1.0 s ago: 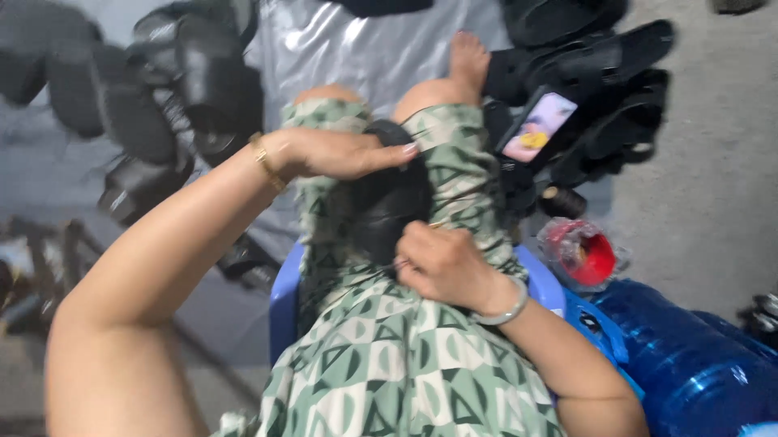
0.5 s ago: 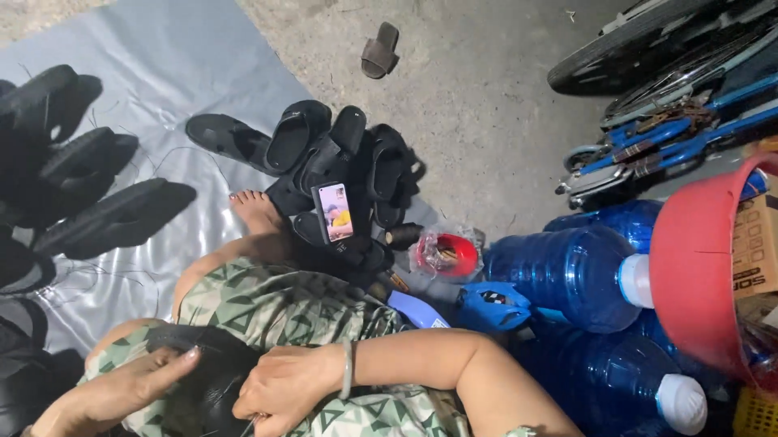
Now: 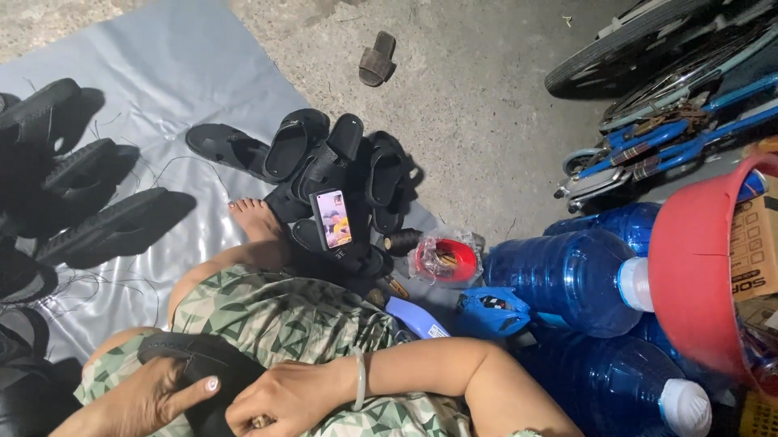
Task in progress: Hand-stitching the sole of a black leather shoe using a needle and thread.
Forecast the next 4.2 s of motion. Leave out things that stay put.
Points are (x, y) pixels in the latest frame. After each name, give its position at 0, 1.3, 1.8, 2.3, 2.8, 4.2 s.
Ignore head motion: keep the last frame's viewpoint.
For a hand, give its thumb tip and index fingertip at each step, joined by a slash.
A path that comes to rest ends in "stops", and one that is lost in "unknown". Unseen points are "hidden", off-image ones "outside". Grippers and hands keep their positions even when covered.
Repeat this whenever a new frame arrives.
black leather slide sandal: (213, 382) (222, 384) (222, 384) (216, 371) (213, 372) (215, 362)
brass-handled stitching needle: (259, 421) (157, 329) (204, 323) (284, 328) (255, 343) (282, 329)
left hand: (223, 381)/(215, 393) (96, 423)/(61, 430) outside (211, 387)/(171, 362) (202, 391)/(166, 369) (209, 374)/(186, 358)
right hand: (244, 434)/(254, 432) (140, 338)/(154, 341) (176, 341)/(175, 335) (285, 351)/(264, 349) (259, 358)/(224, 362) (298, 333)/(245, 345)

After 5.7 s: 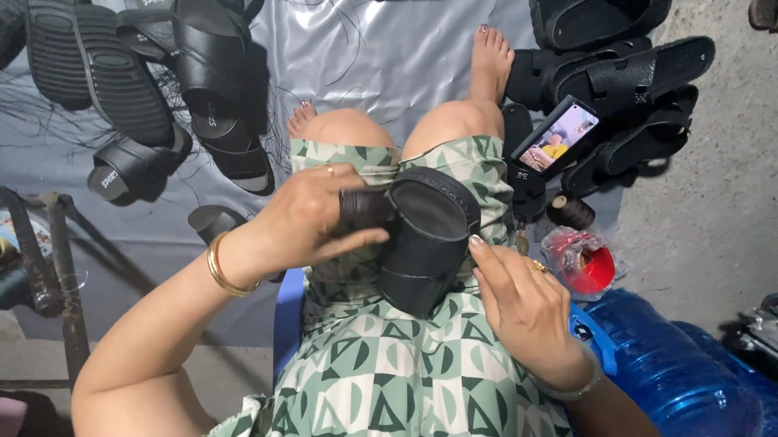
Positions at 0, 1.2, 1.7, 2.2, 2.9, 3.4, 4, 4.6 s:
black leather slide sandal: (425, 240) (429, 243) (417, 242) (410, 229) (407, 222) (407, 222) (407, 222) (417, 224)
brass-handled stitching needle: (506, 259) (499, 254) (523, 280) (546, 305) (477, 261) (679, 169) (484, 246) (498, 266)
left hand: (389, 236)/(372, 205) (409, 195)/(383, 211) (410, 220)/(385, 215) (383, 172)/(367, 178) (359, 167)/(352, 166) (192, 99)/(210, 108) outside/(196, 12) (416, 260)/(416, 204)
right hand: (482, 264)/(477, 244) (477, 262)/(481, 232) (477, 265)/(465, 238) (521, 286)/(522, 292) (461, 248)/(460, 249) (682, 183)/(680, 157) (465, 224)/(491, 251) (475, 272)/(458, 244)

